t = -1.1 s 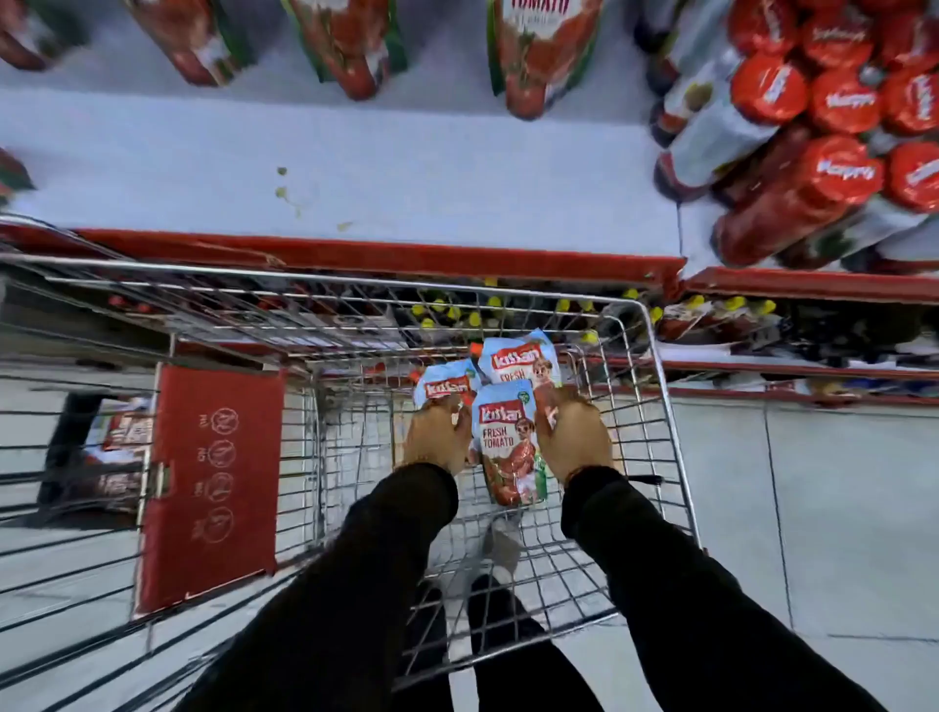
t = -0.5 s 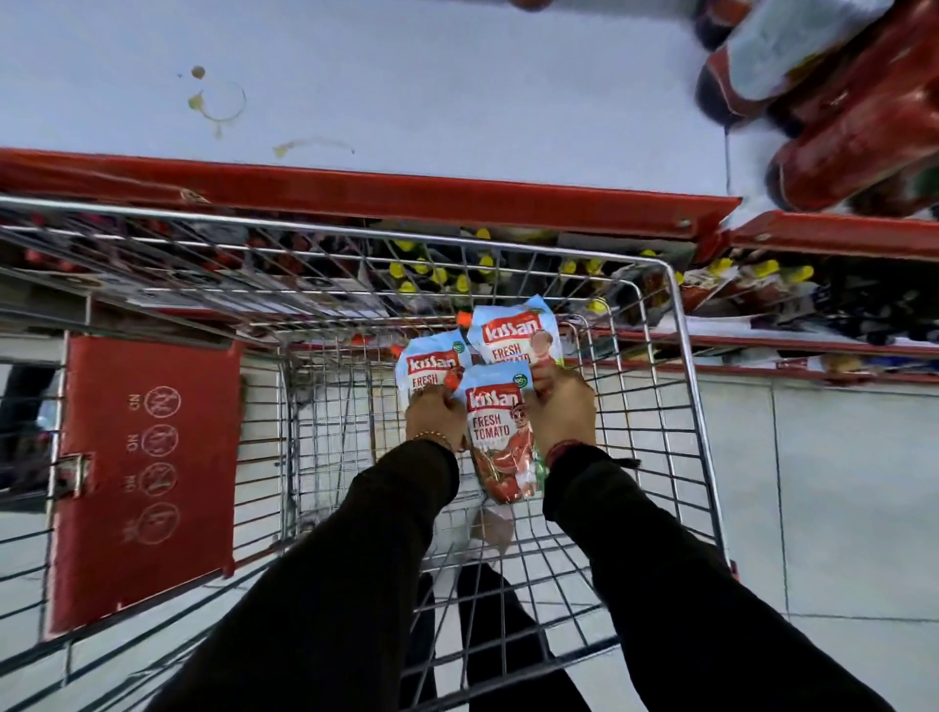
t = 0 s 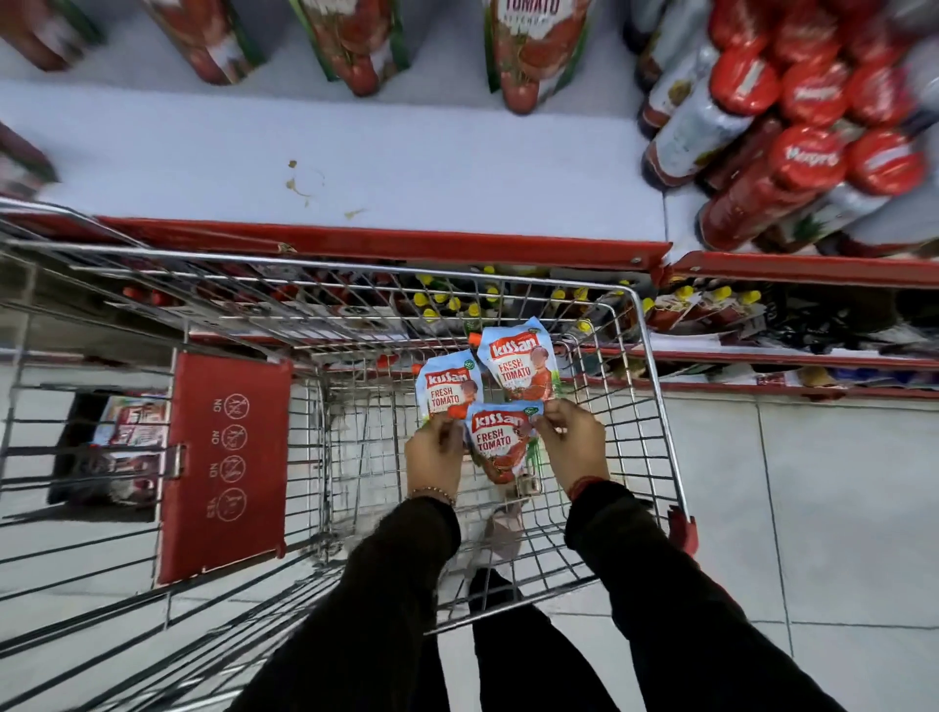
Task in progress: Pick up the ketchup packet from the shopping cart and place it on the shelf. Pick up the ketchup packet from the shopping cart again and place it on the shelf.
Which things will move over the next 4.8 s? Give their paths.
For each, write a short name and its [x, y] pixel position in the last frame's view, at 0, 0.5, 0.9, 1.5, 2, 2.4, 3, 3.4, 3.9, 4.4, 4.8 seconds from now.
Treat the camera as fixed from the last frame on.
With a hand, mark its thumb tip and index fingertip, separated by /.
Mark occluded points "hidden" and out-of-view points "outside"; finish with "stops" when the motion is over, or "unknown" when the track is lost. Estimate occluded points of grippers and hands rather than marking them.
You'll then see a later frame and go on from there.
Kissan tomato ketchup pouch: [499, 440] [410, 353] [273, 216] [188, 153] [179, 142] [152, 152] stops
Kissan tomato ketchup pouch: [448, 392] [448, 392] [448, 392] [448, 392] [448, 392] [448, 392] [448, 392] [450, 403] [450, 406] [458, 409] [444, 409]
left hand: [457, 426]/[462, 425] [301, 343]/[316, 334] [11, 148]/[43, 142] outside outside [90, 204]/[64, 162] [397, 387]/[391, 373] [418, 397]/[419, 390] [424, 400]/[428, 405] [429, 399]/[426, 399] [405, 403]/[403, 402]
right hand: [542, 421]/[539, 422] [442, 342]/[445, 328] [215, 137]/[220, 127] [120, 71]/[134, 64] [120, 97]/[139, 62] [227, 191]/[227, 165] [462, 398]/[466, 390] [473, 400]/[476, 408] [468, 394]/[468, 389] [476, 404]/[485, 390] [474, 398]/[476, 395]

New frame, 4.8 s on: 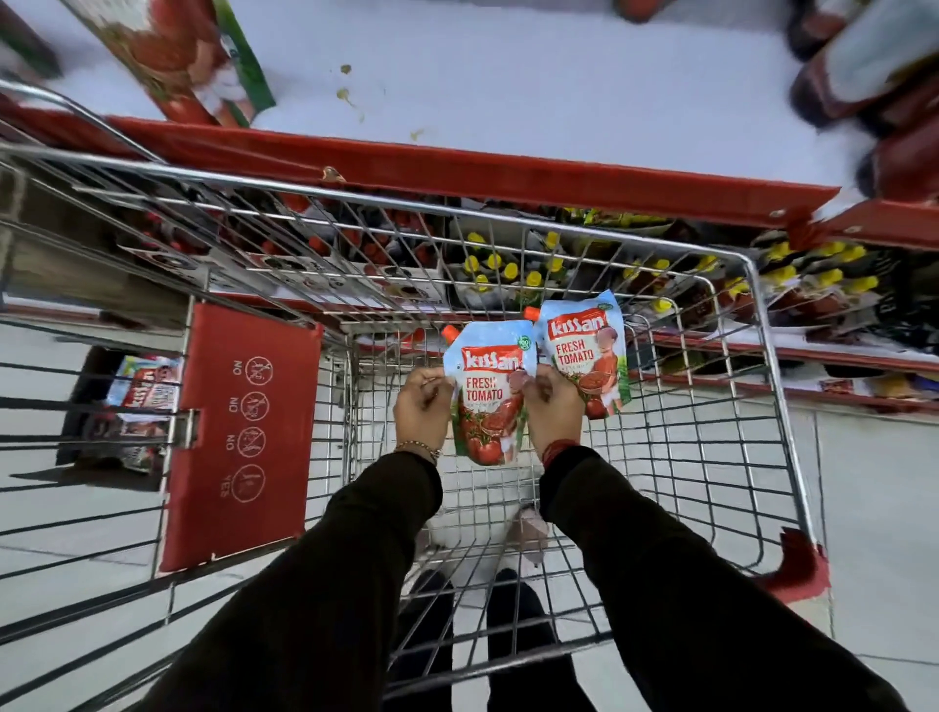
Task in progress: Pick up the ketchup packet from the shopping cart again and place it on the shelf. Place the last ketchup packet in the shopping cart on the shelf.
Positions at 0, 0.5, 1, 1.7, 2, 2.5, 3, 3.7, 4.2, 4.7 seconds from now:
Kissan tomato ketchup pouch: [490, 392] [485, 333] [438, 16] outside outside stops
Kissan tomato ketchup pouch: [584, 354] [584, 354] [584, 354] [584, 354] [584, 354] [584, 354] [584, 354] [683, 342] outside hidden
left hand: [448, 382]/[445, 380] [410, 324]/[421, 319] outside outside outside [371, 140]/[348, 95] [522, 358]/[520, 348] [547, 362]/[552, 355] [575, 309]/[579, 298] outside
right hand: [528, 380]/[529, 378] [553, 318]/[549, 305] outside outside outside [559, 142]/[544, 122] [632, 344]/[629, 334] [641, 343]/[627, 345] [738, 303]/[707, 312] outside

